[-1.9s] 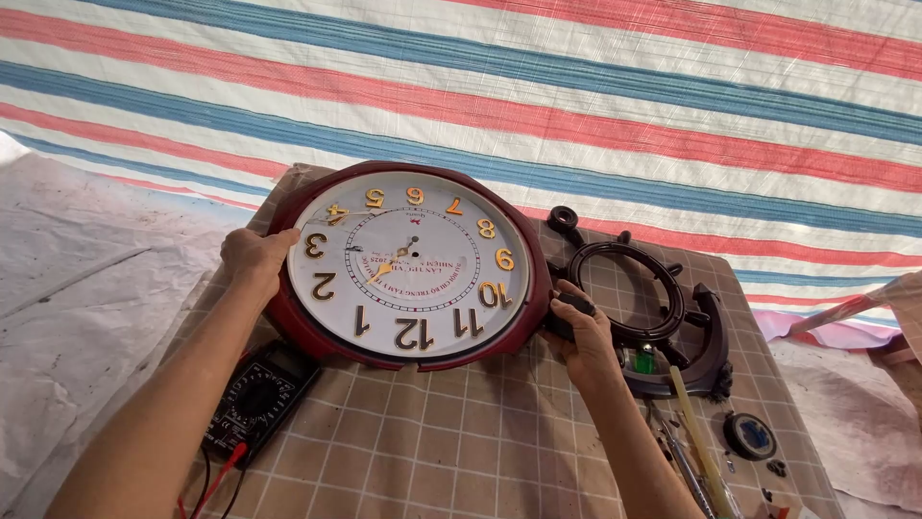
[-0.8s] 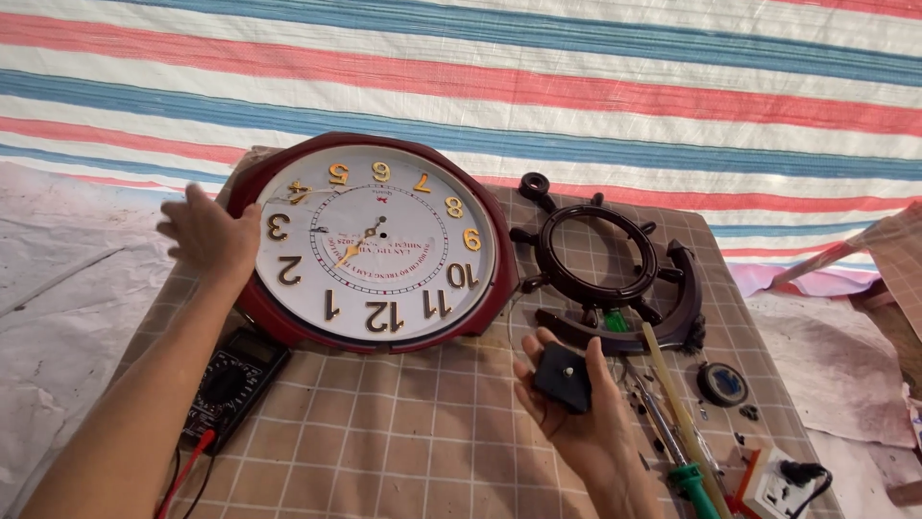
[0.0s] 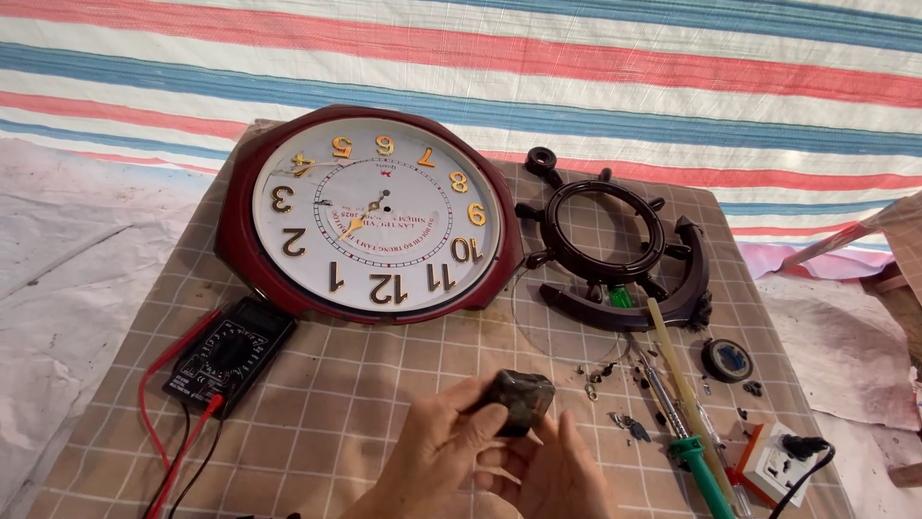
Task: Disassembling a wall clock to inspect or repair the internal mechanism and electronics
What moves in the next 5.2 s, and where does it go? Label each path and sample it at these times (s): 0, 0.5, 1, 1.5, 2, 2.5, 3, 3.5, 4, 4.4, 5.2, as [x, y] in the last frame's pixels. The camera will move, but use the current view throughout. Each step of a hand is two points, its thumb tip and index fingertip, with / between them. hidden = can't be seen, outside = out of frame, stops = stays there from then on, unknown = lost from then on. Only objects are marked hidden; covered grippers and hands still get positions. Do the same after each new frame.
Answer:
black clock movement housing: [516, 402] [500, 415] [495, 424] [494, 436] [489, 417] [482, 416] [474, 405] [485, 403] [467, 402] [459, 395] [455, 398]
smoky transparent plastic cover: [524, 402] [508, 412] [502, 430] [503, 430] [505, 430] [550, 419] [571, 434] [576, 450] [552, 465] stops
small white plastic gear: hidden hidden hidden hidden hidden [487, 415] [476, 405] [489, 404] [468, 401] [460, 395] [454, 399]
copper coil and circuit assembly: hidden hidden hidden hidden hidden [475, 432] [465, 421] [476, 418] [453, 408] [444, 400] [437, 402]
left hand: [506, 418]/[528, 389] [485, 408]/[506, 391] [499, 439]/[499, 383] [492, 405]/[531, 426] [490, 384]/[507, 431] [472, 376]/[519, 392] [466, 365]/[512, 390] [475, 354]/[519, 402] [444, 343]/[498, 396] [429, 341]/[491, 397] [426, 340]/[486, 401]
right hand: [563, 408]/[497, 399] [515, 442]/[525, 400] [505, 457]/[512, 424] [466, 469]/[509, 401] [476, 451]/[508, 386] [563, 427]/[534, 386] [598, 425]/[585, 404] [598, 439]/[602, 417] [578, 461]/[581, 434] [662, 501]/[659, 471] [708, 437]/[707, 423]

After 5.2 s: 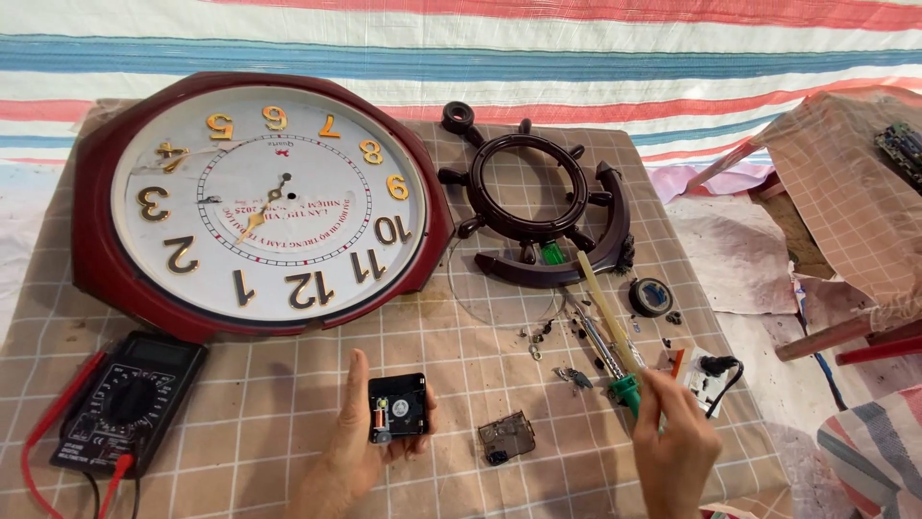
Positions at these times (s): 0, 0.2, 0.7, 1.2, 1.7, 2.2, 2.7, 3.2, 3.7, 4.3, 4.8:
yellow and clear tester screwdriver: [631, 349] [627, 343] [617, 328] [588, 409] [506, 433] [498, 423] [474, 409] [476, 401] [517, 378] [444, 381] [444, 381]
left hand: [357, 353]/[432, 399] [355, 350]/[428, 403] [348, 349]/[424, 400] [356, 352]/[430, 387] [363, 353]/[422, 385] [372, 355]/[426, 393] stops
right hand: [643, 387]/[642, 373] [642, 357]/[645, 332] [630, 354]/[639, 347] [622, 416]/[602, 410] [567, 427]/[544, 421] [561, 437]/[541, 424] [537, 419]/[515, 410] [545, 395]/[518, 397] [544, 412]/[544, 392] [408, 420]/[415, 399] [412, 426]/[419, 404]

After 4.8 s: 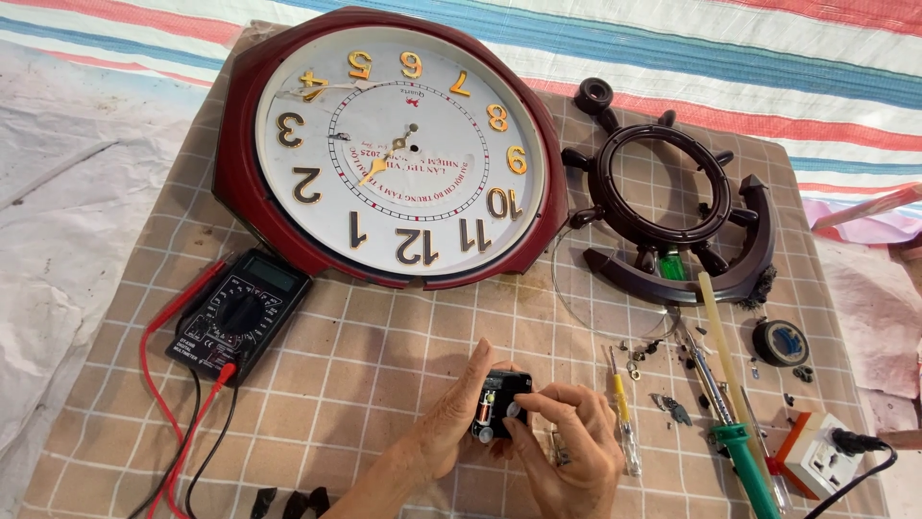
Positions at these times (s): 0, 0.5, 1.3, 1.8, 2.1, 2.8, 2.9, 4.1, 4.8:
small white plastic gear: [513, 409] [527, 395] [565, 395] [570, 389] [560, 385] stops
copper coil and circuit assembly: [487, 408] [492, 408] [490, 410] [492, 410] [491, 411] [491, 408] [492, 408] [499, 415] [559, 418]
left hand: [488, 336]/[524, 397] [490, 335]/[532, 392] [486, 336]/[533, 392] [488, 338]/[534, 400] [485, 338]/[532, 401] [485, 337]/[532, 398] [485, 337]/[532, 400] [493, 341]/[529, 403] [489, 341]/[543, 400]
right hand: [509, 417]/[523, 397] [542, 406]/[543, 385] [559, 408]/[564, 385] [570, 391]/[574, 386] [561, 386]/[560, 381] [561, 382]/[558, 360] [570, 379]/[571, 363] [520, 407]/[522, 421] [570, 426]/[581, 430]

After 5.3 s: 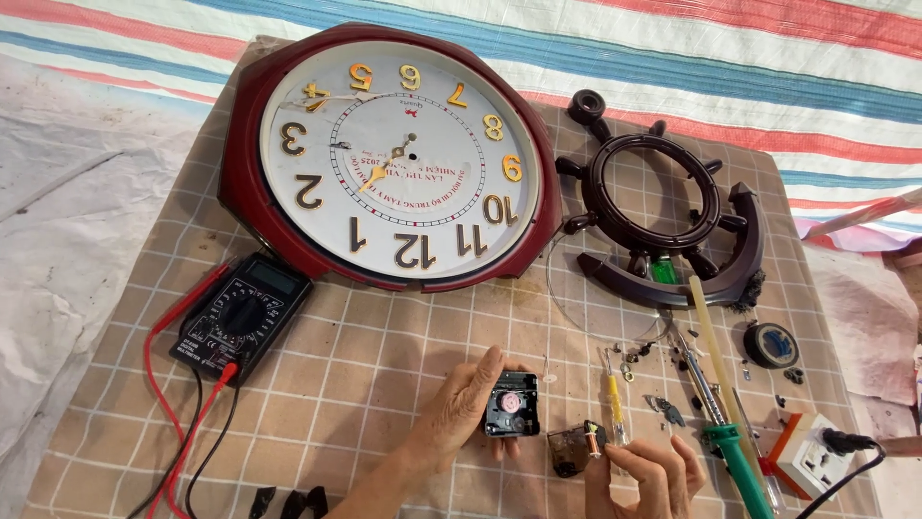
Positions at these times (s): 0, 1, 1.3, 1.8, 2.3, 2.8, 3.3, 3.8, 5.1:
black clock movement housing: [511, 405] [496, 386] [500, 390] [500, 390] [500, 390] [500, 390] [500, 390] [500, 387] [533, 441]
copper coil and circuit assembly: [595, 440] [589, 438] [582, 443] [571, 439] [468, 388] [533, 349] [554, 351] [547, 351] [547, 351]
left hand: [499, 352]/[536, 382] [497, 362]/[485, 339] [561, 434]/[555, 416] [566, 452]/[570, 430] [450, 411]/[461, 385] [522, 356]/[520, 343] [546, 346]/[543, 339] [494, 425]/[499, 347] [519, 463]/[537, 403]
right hand: [593, 449]/[614, 451] [592, 451]/[605, 454] [587, 455]/[598, 461] [583, 462]/[599, 452] [627, 454]/[632, 439] [636, 447]/[635, 437] [641, 446]/[642, 438] [642, 444]/[642, 437] [536, 449]/[535, 455]

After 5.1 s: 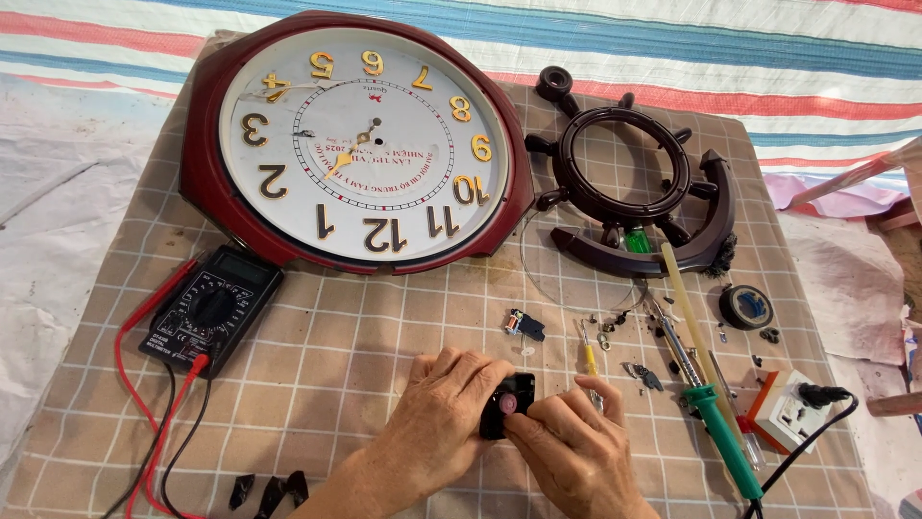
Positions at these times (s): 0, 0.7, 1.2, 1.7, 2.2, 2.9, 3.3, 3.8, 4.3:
black clock movement housing: [507, 405] [508, 412] [481, 404] [468, 404] [486, 420] [508, 450] [519, 458] [527, 464] [523, 471]
thin metal contact strip: hidden hidden [542, 404] [556, 402] [566, 425] [570, 429] [576, 453] [545, 461] hidden
left hand: [498, 431]/[512, 370] [496, 444]/[511, 378] [466, 446]/[477, 364] [463, 446]/[464, 366] [463, 461]/[489, 388] [481, 483]/[506, 410] [512, 455]/[523, 430] [535, 471]/[535, 433] [528, 490]/[538, 436]
right hand: [510, 413]/[510, 419] [505, 445]/[515, 442] [559, 418]/[553, 416] [563, 413]/[562, 413] [555, 432]/[553, 429] [572, 445]/[572, 434] [582, 458]/[585, 447] [551, 480]/[561, 454] [537, 472]/[536, 438]

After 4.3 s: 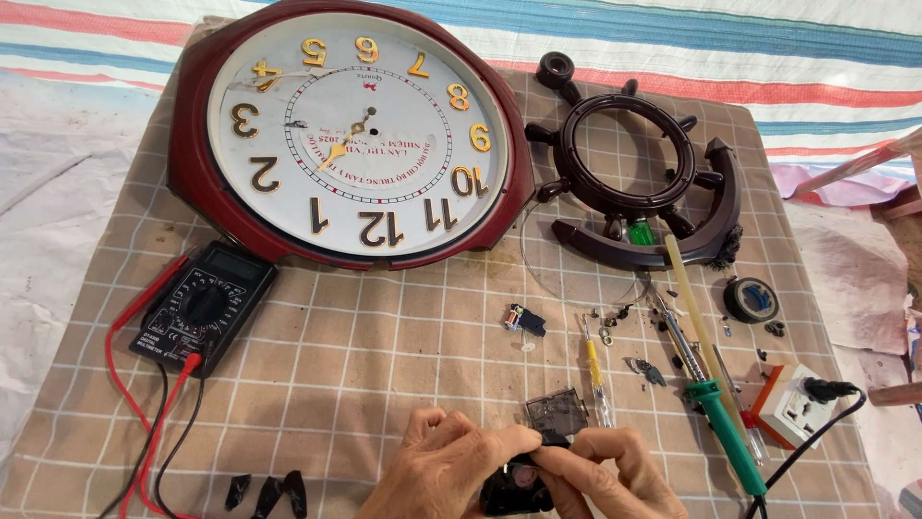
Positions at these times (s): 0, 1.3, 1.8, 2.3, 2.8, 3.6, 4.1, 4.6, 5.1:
black clock movement housing: [520, 479] [523, 479] [530, 478] [528, 491] [533, 496] [527, 480] [531, 482] [538, 485] [540, 491]
thin metal contact strip: hidden hidden hidden hidden hidden hidden [651, 463] [591, 491] hidden
left hand: [525, 498]/[537, 439] [520, 491]/[535, 437] outside/[539, 437] [531, 517]/[543, 448] [537, 497]/[554, 452] [519, 516]/[534, 440] outside/[536, 439] outside/[544, 439] outside/[557, 453]
right hand: [535, 473]/[535, 439] [552, 464]/[549, 437] [588, 483]/[596, 459] [539, 477]/[544, 447] [548, 482]/[549, 458] [623, 469]/[629, 471] [633, 480]/[635, 464] [606, 491]/[624, 490] [562, 480]/[577, 473]

